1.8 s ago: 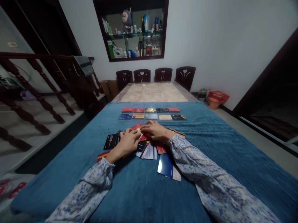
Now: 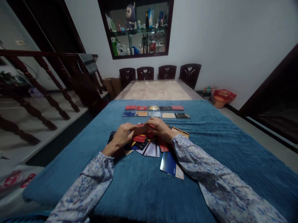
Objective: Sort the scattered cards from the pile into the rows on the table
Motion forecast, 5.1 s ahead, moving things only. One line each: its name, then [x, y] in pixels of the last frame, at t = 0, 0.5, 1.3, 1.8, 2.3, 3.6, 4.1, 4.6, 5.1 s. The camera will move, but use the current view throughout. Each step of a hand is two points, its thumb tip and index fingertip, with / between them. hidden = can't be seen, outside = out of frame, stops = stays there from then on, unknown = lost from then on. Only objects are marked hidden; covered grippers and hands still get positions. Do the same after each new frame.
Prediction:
cream patterned card: [141, 129] [141, 129] [140, 129] [140, 128] [144, 126] [168, 113] stops
left hand: [134, 131]/[139, 130] [132, 131]/[138, 127] [132, 132]/[137, 128] [136, 134]/[137, 126] [139, 131]/[140, 124] [163, 117]/[162, 116] stops
right hand: [146, 127]/[143, 127] [148, 125]/[145, 125] [147, 133]/[143, 124] [147, 131]/[144, 123] [151, 129]/[148, 122] [174, 117]/[172, 115] stops

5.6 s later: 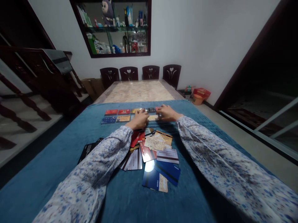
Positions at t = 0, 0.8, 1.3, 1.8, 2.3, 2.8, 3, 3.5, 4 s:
cream patterned card: [155, 143] [155, 143] [155, 143] [154, 142] [154, 141] [154, 138] [154, 136] stops
left hand: [146, 122]/[149, 120] [144, 138]/[149, 133] [146, 145]/[150, 143] [146, 145]/[150, 144] [145, 145]/[148, 145] [145, 138]/[150, 136] [145, 136]/[150, 135] [143, 134]/[149, 134] [145, 136]/[148, 136]
right hand: [158, 118]/[157, 117] [160, 130]/[158, 130] [160, 140]/[158, 136] [159, 149]/[159, 144] [160, 150]/[159, 145] [161, 139]/[157, 138] [161, 138]/[159, 138] [161, 134]/[160, 136] [161, 131]/[158, 130]

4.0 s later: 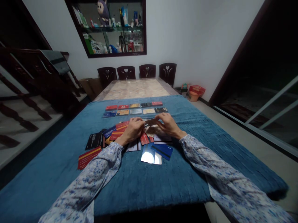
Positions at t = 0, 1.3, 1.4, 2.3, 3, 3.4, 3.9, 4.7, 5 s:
cream patterned card: [150, 123] [149, 126] [149, 126] [149, 124] [150, 122] [149, 117] [148, 112] stops
left hand: [143, 125]/[145, 126] [142, 128]/[146, 124] [141, 129]/[146, 124] [142, 129]/[146, 120] [143, 128]/[146, 121] [142, 122]/[145, 118] [142, 117]/[144, 114] [144, 115]/[144, 114] [144, 115]/[144, 115]
right hand: [156, 120]/[154, 120] [156, 126]/[152, 121] [156, 127]/[152, 121] [156, 127]/[153, 118] [155, 127]/[153, 118] [154, 122]/[153, 116] [155, 116]/[153, 112] stops

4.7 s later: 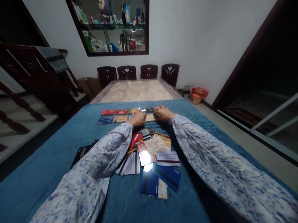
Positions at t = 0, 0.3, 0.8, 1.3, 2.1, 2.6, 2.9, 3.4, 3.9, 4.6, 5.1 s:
cream patterned card: [155, 146] [155, 146] [155, 146] [155, 146] [155, 146] [155, 146] [155, 146] [154, 144] [155, 143] [156, 137] [155, 136]
left hand: [145, 122]/[145, 121] [145, 122]/[144, 122] [144, 122]/[144, 122] [144, 121]/[145, 122] [144, 123]/[147, 121] [145, 134]/[149, 131] [148, 142]/[152, 137] [151, 152]/[150, 149] [151, 148]/[149, 149] [148, 138]/[151, 139] [146, 137]/[151, 136]
right hand: [156, 121]/[155, 118] [156, 121]/[155, 119] [157, 121]/[156, 120] [158, 121]/[156, 120] [159, 117]/[157, 117] [162, 128]/[160, 128] [161, 136]/[159, 133] [161, 145]/[157, 141] [161, 146]/[157, 142] [162, 135]/[160, 134] [162, 131]/[159, 131]

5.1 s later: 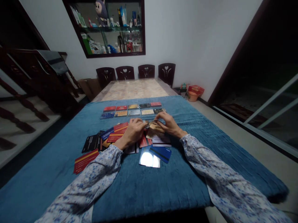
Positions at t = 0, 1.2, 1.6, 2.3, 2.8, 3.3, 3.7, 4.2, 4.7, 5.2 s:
cream patterned card: [151, 125] [150, 128] [150, 127] [149, 125] [148, 125] [150, 124] [150, 125] [149, 127] [149, 120] [148, 114]
left hand: [144, 127]/[148, 126] [143, 129]/[146, 129] [141, 130]/[145, 127] [141, 128]/[145, 123] [142, 128]/[144, 120] [143, 131]/[146, 123] [147, 131]/[146, 124] [146, 132]/[145, 126] [143, 126]/[144, 121] [142, 120]/[143, 115]
right hand: [156, 121]/[154, 121] [154, 126]/[152, 125] [156, 126]/[154, 123] [156, 127]/[151, 122] [154, 128]/[152, 119] [155, 128]/[152, 121] [152, 130]/[151, 121] [154, 131]/[152, 123] [156, 124]/[152, 117] [155, 118]/[153, 114]

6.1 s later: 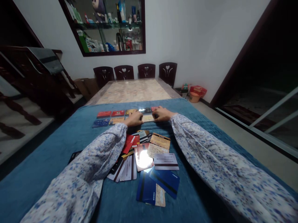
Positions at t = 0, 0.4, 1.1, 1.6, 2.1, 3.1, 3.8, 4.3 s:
orange card with black stripe: [160, 141] [160, 141] [160, 141] [160, 141] [160, 140] [159, 137] [162, 133] [163, 129]
left hand: [143, 123]/[142, 121] [142, 123]/[141, 122] [143, 121]/[144, 120] [147, 132]/[152, 129] [148, 141]/[153, 143] [153, 135]/[158, 137] [152, 131]/[155, 135] [152, 131]/[158, 133]
right hand: [155, 121]/[154, 119] [155, 122]/[154, 120] [153, 119]/[152, 117] [162, 126]/[160, 126] [164, 141]/[163, 138] [164, 138]/[164, 139] [168, 136]/[168, 138] [171, 130]/[169, 130]

